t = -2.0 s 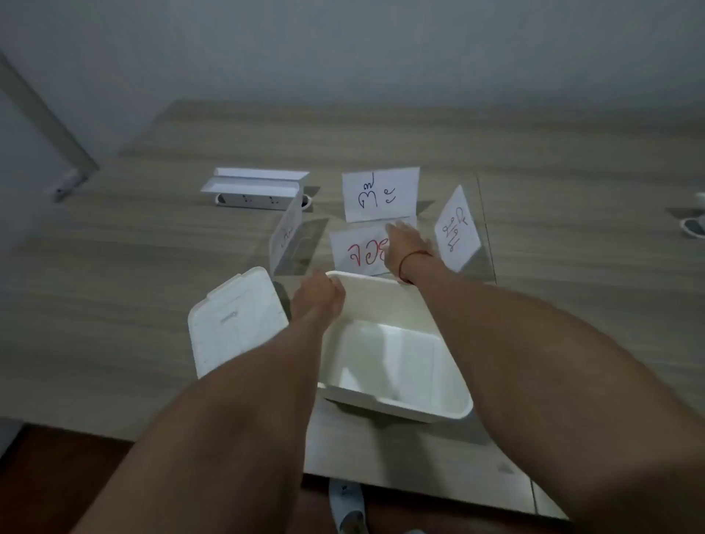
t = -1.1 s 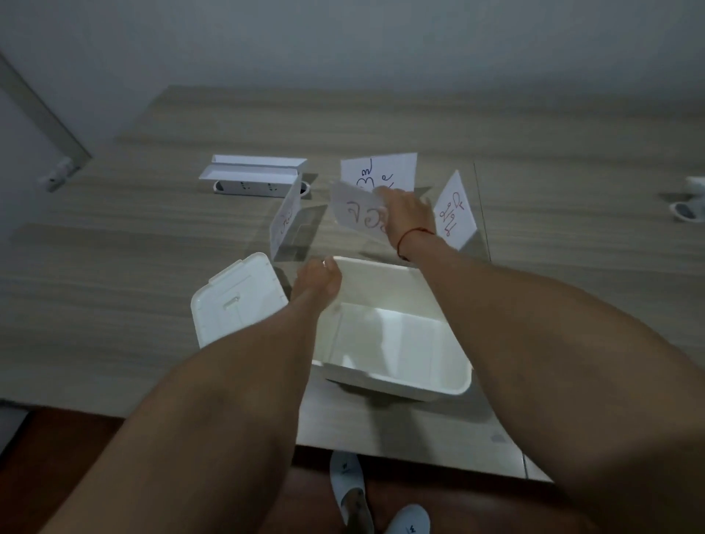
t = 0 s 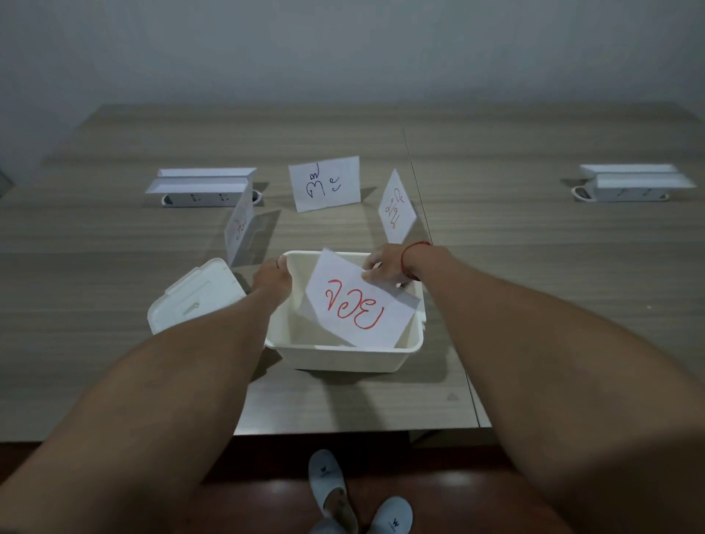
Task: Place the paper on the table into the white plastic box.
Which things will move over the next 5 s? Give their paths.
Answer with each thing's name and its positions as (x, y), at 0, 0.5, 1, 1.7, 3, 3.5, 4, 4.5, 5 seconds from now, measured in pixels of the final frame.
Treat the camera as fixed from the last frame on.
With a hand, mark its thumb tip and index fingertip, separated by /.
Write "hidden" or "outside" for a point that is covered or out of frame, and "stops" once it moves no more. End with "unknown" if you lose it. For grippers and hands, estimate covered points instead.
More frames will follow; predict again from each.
white plastic box: (345, 319) (349, 299) (345, 259) (340, 257) (341, 266) (335, 258) (330, 252) stops
paper card with red word จอย: (357, 302) (340, 323) (340, 323) (340, 323) hidden hidden hidden hidden hidden
paper card with red word มิ้น: (397, 207) (397, 207) (390, 189) (366, 148) (322, 256) (322, 256) (322, 256) hidden hidden
paper card with red writing: (239, 224) (239, 224) (239, 224) (239, 224) (243, 197) (252, 208) (301, 142) (336, 256) (328, 260)
left hand: (280, 258)/(283, 270) (281, 244)/(283, 261) (282, 203)/(281, 223) (273, 218)/(269, 233) (245, 202)/(233, 200) (242, 206)/(244, 205) (281, 155)/(286, 160) (322, 257)/(321, 257) (303, 211)/(298, 231)
right hand: (362, 273)/(365, 279) (370, 234)/(378, 239) (400, 201)/(405, 195) (400, 131)/(389, 123) (325, 212)/(326, 206) (325, 203)/(327, 196) (391, 227)/(395, 208) (398, 236)/(398, 227) (385, 220)/(389, 213)

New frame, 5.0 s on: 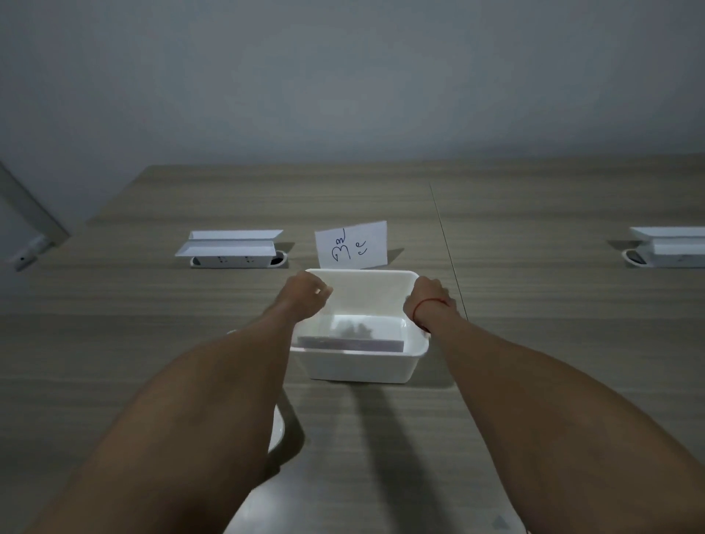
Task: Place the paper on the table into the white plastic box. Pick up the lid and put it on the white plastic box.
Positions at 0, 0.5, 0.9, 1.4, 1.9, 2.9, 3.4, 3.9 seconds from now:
white plastic box: (359, 326) (350, 306) (348, 308) (343, 307) (356, 311) (351, 334) (337, 346) (337, 346)
white plastic lid with handle: (275, 427) (275, 427) (275, 427) (275, 427) (275, 427) (275, 427) (275, 427) (212, 416)
paper card with dark blue writing: (352, 246) (351, 243) (350, 248) (348, 257) (359, 225) (349, 340) (352, 338) (355, 337)
left hand: (326, 288)/(320, 309) (317, 249)/(307, 275) (321, 260)/(304, 273) (319, 258)/(304, 270) (307, 277)/(301, 281) (280, 328)/(280, 329) (168, 356)/(174, 367) (173, 411)/(176, 429)
right hand: (415, 299)/(419, 288) (364, 241)/(366, 230) (352, 244)/(353, 219) (356, 239)/(351, 240) (373, 212)/(366, 205) (353, 322)/(361, 332) (226, 327)/(241, 316) (225, 365)/(255, 358)

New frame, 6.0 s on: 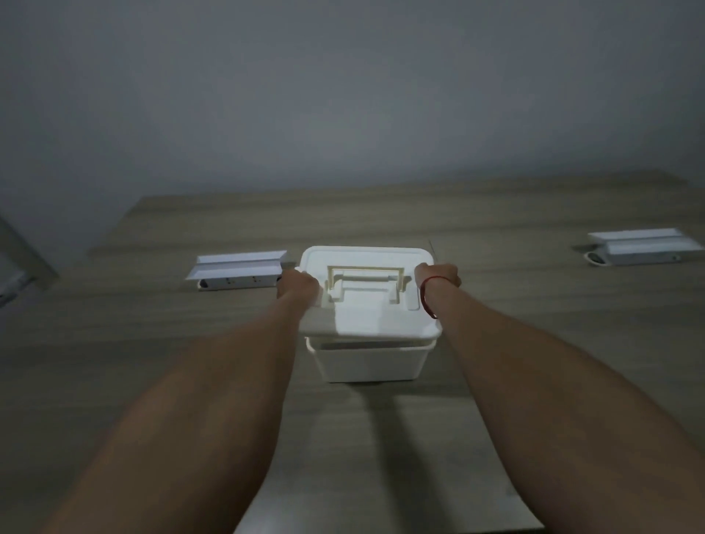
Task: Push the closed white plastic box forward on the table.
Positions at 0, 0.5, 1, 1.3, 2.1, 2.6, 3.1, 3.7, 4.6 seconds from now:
white plastic box: (371, 355) (371, 355) (371, 355) (371, 355) (371, 350) (375, 349) (375, 349) (377, 347) (346, 278)
white plastic lid with handle: (367, 291) (373, 306) (370, 307) (369, 308) (369, 311) (373, 311) (373, 311) (375, 310) (345, 252)
left hand: (302, 279)/(297, 285) (314, 306)/(305, 310) (314, 306)/(307, 312) (315, 305)/(307, 315) (319, 306)/(306, 319) (314, 310)/(317, 320) (311, 306)/(312, 314) (336, 309)/(307, 310) (318, 262)/(291, 268)

